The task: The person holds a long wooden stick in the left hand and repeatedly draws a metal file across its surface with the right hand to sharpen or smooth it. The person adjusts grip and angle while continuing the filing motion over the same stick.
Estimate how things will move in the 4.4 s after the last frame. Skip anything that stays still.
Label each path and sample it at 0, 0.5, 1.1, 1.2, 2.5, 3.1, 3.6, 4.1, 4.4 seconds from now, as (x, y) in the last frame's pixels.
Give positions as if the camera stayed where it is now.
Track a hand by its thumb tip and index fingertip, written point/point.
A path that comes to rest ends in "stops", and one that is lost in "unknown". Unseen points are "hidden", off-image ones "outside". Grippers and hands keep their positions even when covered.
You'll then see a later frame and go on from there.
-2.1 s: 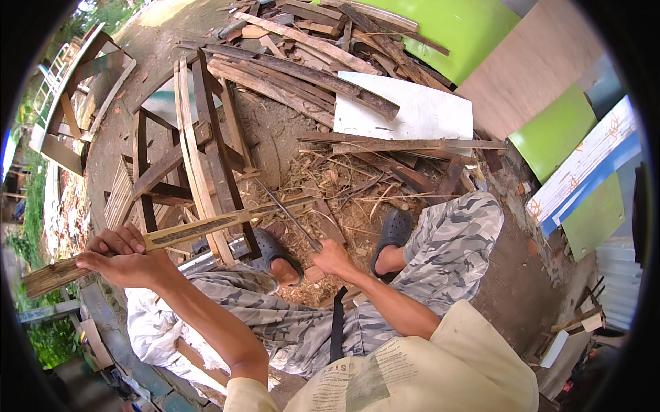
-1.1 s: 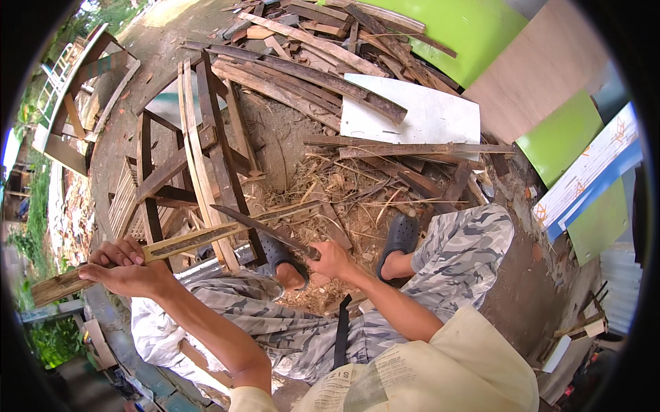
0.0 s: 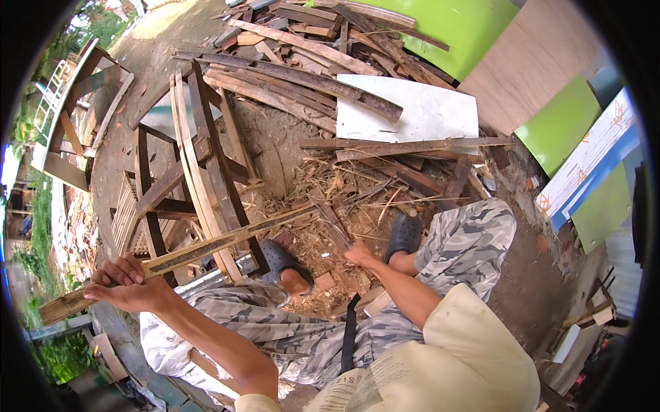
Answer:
long flat wooden stick: (191, 253) (185, 257) (163, 267) (163, 269) (169, 284) (172, 286) (179, 281) stops
long metal blade (file) with handle: (333, 225) (328, 226) (330, 222) (317, 217) (274, 248) (217, 269) (276, 243) (279, 238) (284, 236)
left hand: (82, 293)/(111, 283) (84, 294)/(112, 282) (91, 308)/(113, 278) (92, 306)/(114, 277) (107, 335)/(134, 292) (109, 340)/(136, 296) (105, 335)/(134, 298) (102, 330)/(132, 293) (108, 335)/(136, 295)
right hand: (340, 252)/(344, 253) (343, 251)/(348, 251) (345, 253)/(350, 251) (339, 252)/(345, 249) (311, 300)/(320, 297) (285, 323)/(291, 313) (308, 290)/(316, 286) (318, 284)/(324, 280) (321, 279)/(327, 275)

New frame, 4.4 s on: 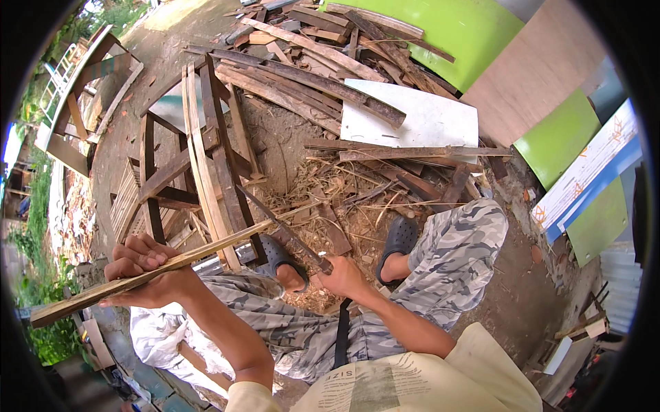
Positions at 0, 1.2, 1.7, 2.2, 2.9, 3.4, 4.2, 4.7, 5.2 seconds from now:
long flat wooden stick: (181, 261) (195, 251) (191, 249) (187, 255) (180, 249) (185, 248) (189, 252) (186, 255) (187, 249)
long metal blade (file) with handle: (285, 230) (287, 227) (300, 219) (315, 220) (324, 226) (237, 240) (266, 225) (250, 235) (244, 242)
left hand: (102, 309)/(137, 270) (93, 297)/(126, 266) (93, 300)/(125, 271) (92, 300)/(125, 276) (91, 276)/(121, 264) (93, 302)/(128, 265) (99, 307)/(137, 268) stops
right hand: (318, 273)/(324, 271) (322, 264)/(326, 261) (328, 255)/(332, 254) (337, 247)/(341, 246) (339, 251)/(342, 249) (288, 281)/(293, 277) (294, 275)/(299, 274) (295, 274)/(299, 268) (296, 284)/(304, 281)

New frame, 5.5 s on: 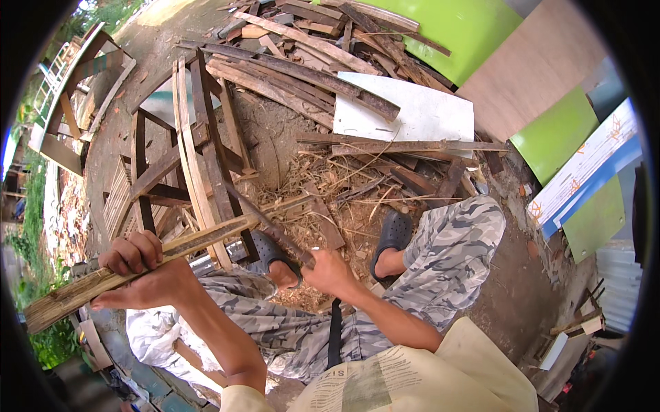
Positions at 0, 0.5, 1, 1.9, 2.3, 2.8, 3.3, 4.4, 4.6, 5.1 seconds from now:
long flat wooden stick: (173, 249) (182, 243) (183, 231) (192, 225) (182, 227) (182, 231) (184, 222) (145, 218) (139, 206) (135, 227)
long metal blade (file) with handle: (270, 226) (257, 222) (254, 218) (316, 217) (319, 214) (304, 217) (298, 217) (334, 203) (334, 154) (270, 214)
left hand: (87, 309)/(123, 268) (87, 308)/(125, 269) (78, 291)/(118, 255) (74, 282)/(111, 248) (74, 279)/(109, 247) (74, 282)/(110, 254) (73, 270)/(109, 246) (96, 234)/(107, 200) (108, 210)/(114, 183) (81, 260)/(93, 193)
right hand: (306, 266)/(311, 262) (302, 263)/(307, 261) (296, 258)/(301, 256) (329, 247)/(333, 248) (336, 245)/(339, 248) (328, 249)/(331, 250) (319, 244)/(322, 245) (339, 212)/(349, 199) (363, 206)/(373, 190) (305, 267)/(319, 254)

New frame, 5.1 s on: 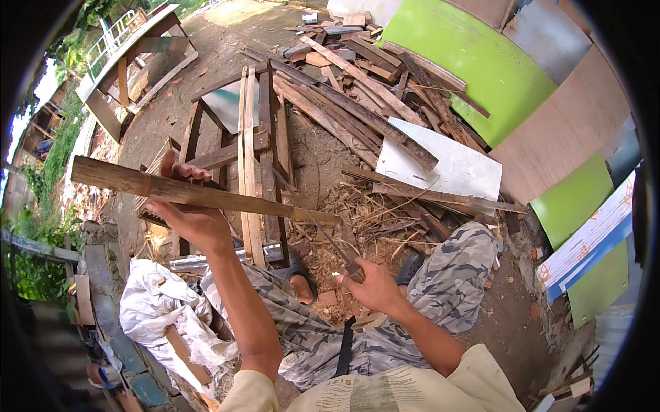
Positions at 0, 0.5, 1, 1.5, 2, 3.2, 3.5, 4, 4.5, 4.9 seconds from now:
long flat wooden stick: (206, 197) (211, 247) (224, 242) (232, 248) (238, 252) (216, 270) (218, 274) (220, 272) (221, 255) (230, 253)
long metal blade (file) with handle: (318, 226) (299, 241) (298, 241) (262, 251) (305, 239) (268, 269) (316, 259) (339, 252) (356, 249) (298, 244)
left hand: (142, 206)/(170, 154) (102, 264)/(147, 256) (119, 262)/(171, 250) (123, 279)/(176, 260) (120, 288)/(177, 270) (81, 298)/(130, 287) (79, 307)/(128, 293) (78, 304)/(124, 289) (84, 279)/(123, 271) (92, 285)/(130, 273)
right hand: (339, 278)/(351, 271) (324, 300)/(338, 295) (326, 307)/(338, 299) (319, 315)/(332, 309) (336, 290)/(343, 283) (320, 322)/(326, 311) (342, 300)/(349, 296) (354, 289)/(360, 287) (367, 275)/(372, 278) (330, 280)/(335, 277)

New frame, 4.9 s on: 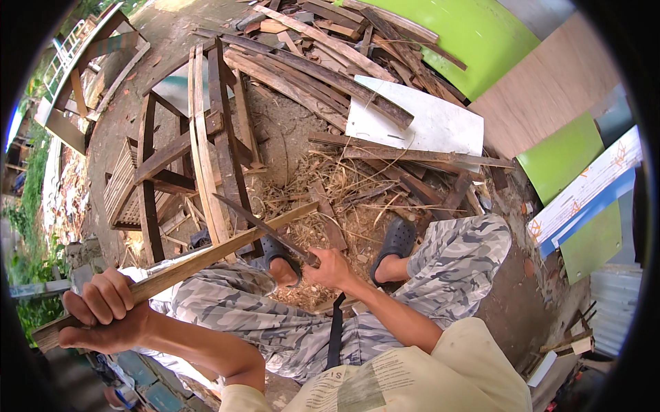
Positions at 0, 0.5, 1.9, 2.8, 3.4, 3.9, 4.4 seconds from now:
long flat wooden stick: (181, 270) (184, 268) (176, 269) (174, 268) (174, 262) (169, 264) (165, 273)
long metal blade (file) with handle: (268, 230) (284, 222) (276, 233) (303, 223) (306, 223) (336, 224) (248, 245)
left hand: (64, 345)/(91, 319) (61, 344)/(88, 321) (62, 340)/(89, 315) (60, 332)/(87, 309) (58, 326)/(85, 303) (60, 328)/(88, 305) (64, 345)/(93, 316)
right hand: (308, 264)/(314, 258) (315, 254)/(319, 250) (314, 272)/(319, 266) (324, 261)/(330, 257) (331, 251)/(336, 249) (343, 246)/(348, 248) (302, 294)/(310, 287)

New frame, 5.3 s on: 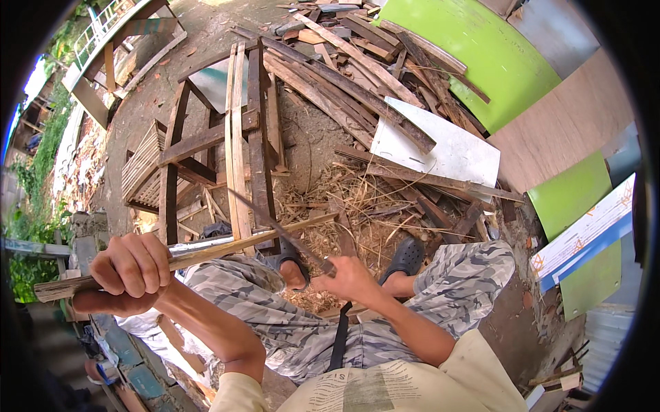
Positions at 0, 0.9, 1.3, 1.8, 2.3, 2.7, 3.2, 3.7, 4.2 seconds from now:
long flat wooden stick: (193, 254) (194, 252) (189, 255) (199, 256) (209, 251) (195, 265) (251, 247) (233, 249) (216, 258)
long metal blade (file) with handle: (282, 232) (283, 229) (246, 238) (260, 237) (310, 228) (295, 234) (293, 213) (252, 224) (275, 244)
left hand: (76, 308)/(119, 287) (74, 307)/(118, 286) (75, 306)/(116, 288) (75, 309)/(117, 288) (76, 306)/(117, 286) (81, 321)/(123, 299) (95, 302)/(121, 285) (86, 317)/(112, 297) (88, 323)/(120, 300)
right hand: (326, 274)/(333, 271) (313, 282)/(319, 275) (304, 285)/(310, 278) (314, 282)/(317, 275) (338, 266)/(341, 263) (330, 275)/(338, 273) (318, 253)/(324, 252) (295, 272)/(300, 271) (327, 281)/(332, 278)

